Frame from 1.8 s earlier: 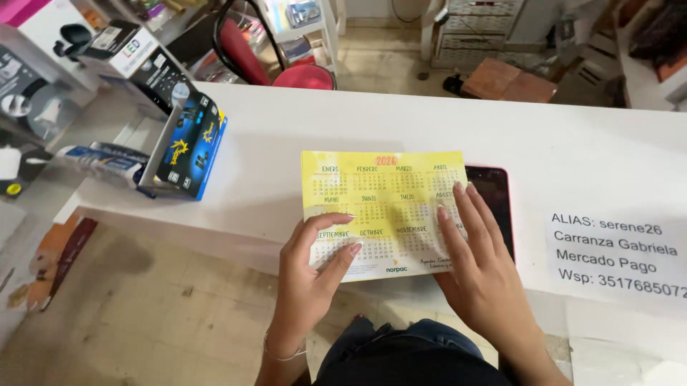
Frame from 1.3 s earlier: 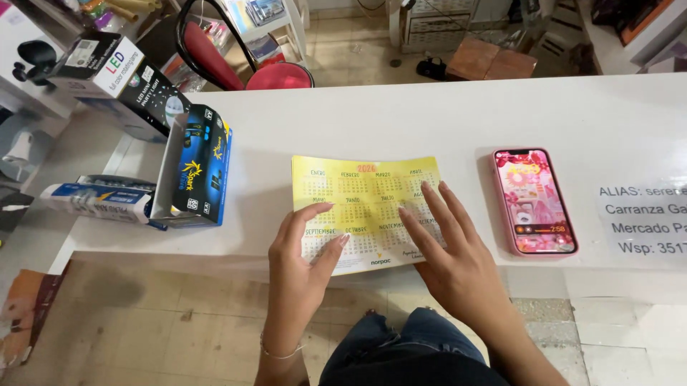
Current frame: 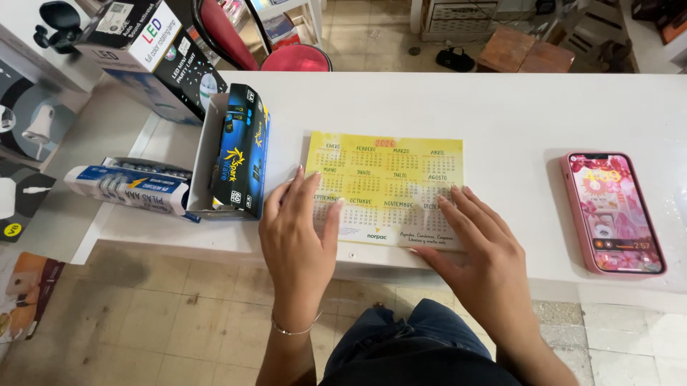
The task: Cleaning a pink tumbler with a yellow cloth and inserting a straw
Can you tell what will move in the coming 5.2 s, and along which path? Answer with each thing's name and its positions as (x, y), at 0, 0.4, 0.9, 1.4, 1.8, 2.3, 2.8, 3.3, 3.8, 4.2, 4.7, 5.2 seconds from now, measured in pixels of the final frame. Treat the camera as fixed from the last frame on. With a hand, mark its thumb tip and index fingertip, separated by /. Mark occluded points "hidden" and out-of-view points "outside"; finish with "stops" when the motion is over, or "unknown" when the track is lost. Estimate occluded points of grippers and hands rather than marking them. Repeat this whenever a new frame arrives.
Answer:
left hand: (336, 202)/(319, 176) (326, 204)/(319, 176) (544, 270)/(552, 233) outside outside outside unknown
right hand: (417, 248)/(441, 201) (416, 248)/(441, 206) (581, 313)/(610, 257) outside outside outside outside unknown

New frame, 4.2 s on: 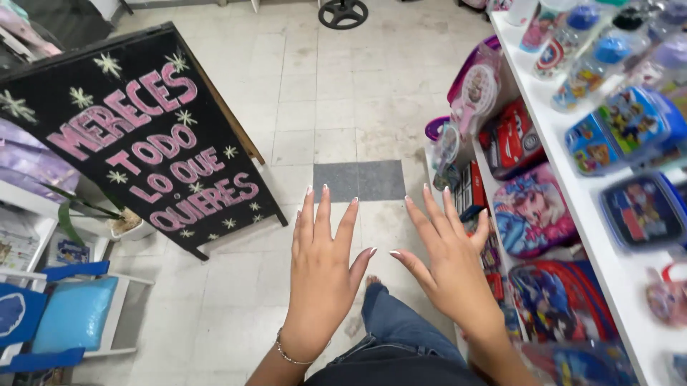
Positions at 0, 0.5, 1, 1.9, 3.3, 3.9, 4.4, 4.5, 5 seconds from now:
left hand: (374, 247)/(356, 201) (298, 76)/(279, 54) outside outside outside outside outside outside outside
right hand: (394, 252)/(405, 200) (314, 70)/(317, 45) outside outside outside outside outside outside outside

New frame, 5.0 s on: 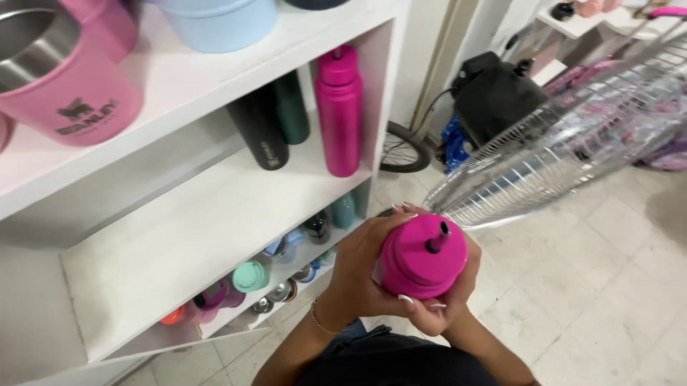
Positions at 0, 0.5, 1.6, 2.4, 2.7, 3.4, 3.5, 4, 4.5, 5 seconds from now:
hot pink tumbler with metal straw: (419, 259) outside hidden hidden hidden hidden hidden hidden hidden hidden
left hand: (427, 306)/(407, 219) outside outside unknown
right hand: (401, 298)/(439, 227) outside unknown

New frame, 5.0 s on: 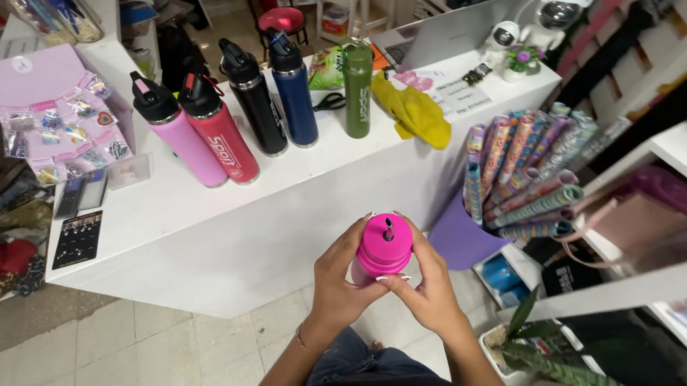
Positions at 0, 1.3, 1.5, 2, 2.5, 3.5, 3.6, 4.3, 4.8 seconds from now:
hot pink tumbler with metal straw: (381, 251) (344, 67) (356, 64) (385, 48) (384, 36) (382, 6) (382, 9) (386, 26) (386, 22)
yellow cleaning cloth: (413, 110) (413, 110) (413, 110) (408, 104) (380, 22) (385, 25) (387, 49) (394, 60) (400, 51)
green sport bottle: (357, 91) (323, 79) (324, 68) stops
left hand: (403, 277)/(369, 216) (362, 82)/(336, 48) (371, 79)/(347, 47) (400, 64)/(374, 31) (366, 25)/(367, 8) (379, 1)/outside outside (375, 12)/(390, 7) (382, 18)/(378, 10)
right hand: (382, 277)/(398, 220) (336, 123)/(328, 94) (348, 112)/(338, 93) (404, 89)/(407, 87) (381, 29)/(386, 10) (391, 21)/outside (389, 22)/(389, 13) (393, 35)/(397, 25) (404, 6)/(385, 18)

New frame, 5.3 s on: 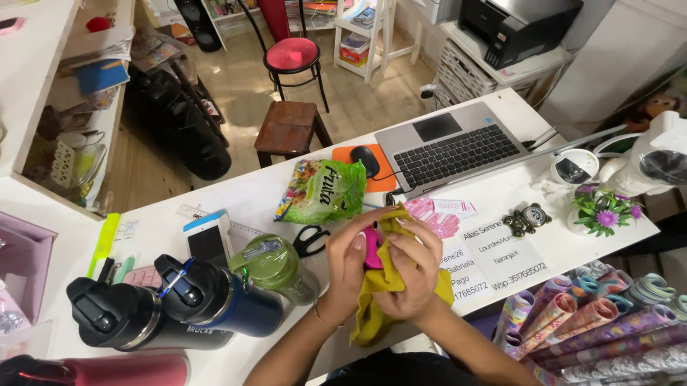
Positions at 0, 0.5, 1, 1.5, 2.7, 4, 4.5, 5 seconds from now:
hot pink tumbler with metal straw: (372, 249) (375, 254) (386, 247) (386, 250) (379, 270) (369, 273) (370, 268) (372, 299)
yellow cleaning cloth: (389, 279) (364, 285) (383, 274) (381, 279) (376, 301) (365, 301) (387, 309) (417, 307)
left hand: (360, 235)/(394, 214) (348, 229)/(368, 190) (373, 242)/(400, 209) (395, 266)/(382, 207) (404, 296)/(378, 222) (381, 267)/(396, 239) (399, 270)/(380, 237) (404, 315)/(373, 276)
right hand: (376, 283)/(391, 252) (381, 287)/(388, 224) (406, 273)/(412, 244) (404, 258)/(393, 224) (411, 293)/(406, 264) (391, 283)/(395, 250) (361, 303)/(386, 245) (380, 314)/(412, 251)

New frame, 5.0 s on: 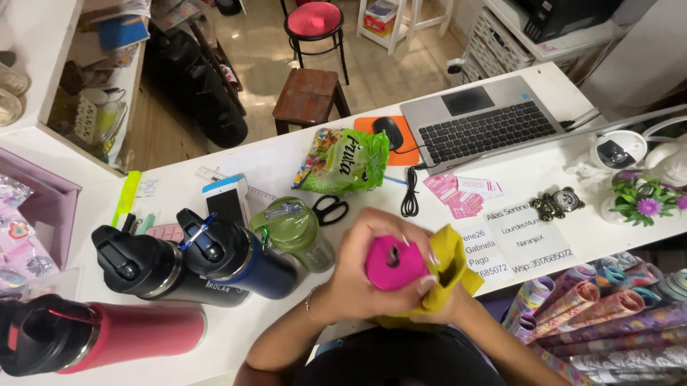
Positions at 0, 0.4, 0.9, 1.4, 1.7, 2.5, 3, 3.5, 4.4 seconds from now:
hot pink tumbler with metal straw: (395, 266) (394, 250) (419, 243) (396, 274) (421, 249) (444, 259) (425, 269) (423, 275) (429, 252)
yellow cleaning cloth: (449, 273) (421, 302) (432, 300) (433, 324) (444, 293) (450, 328) (453, 324) (440, 317) (449, 293)
left hand: (431, 282)/(400, 241) (409, 239)/(370, 215) (457, 234)/(412, 216) (396, 272)/(343, 209) (442, 226)/(392, 206) (472, 252)/(446, 200) (455, 298)/(435, 243) (450, 310)/(429, 253) (468, 247)/(397, 220)
right hand: (400, 283)/(438, 221) (403, 301)/(434, 234) (402, 267)/(452, 225) (433, 333)/(413, 254) (399, 268)/(450, 225) (431, 315)/(449, 231) (433, 315)/(454, 229) (411, 304)/(452, 241) (418, 263)/(461, 221)

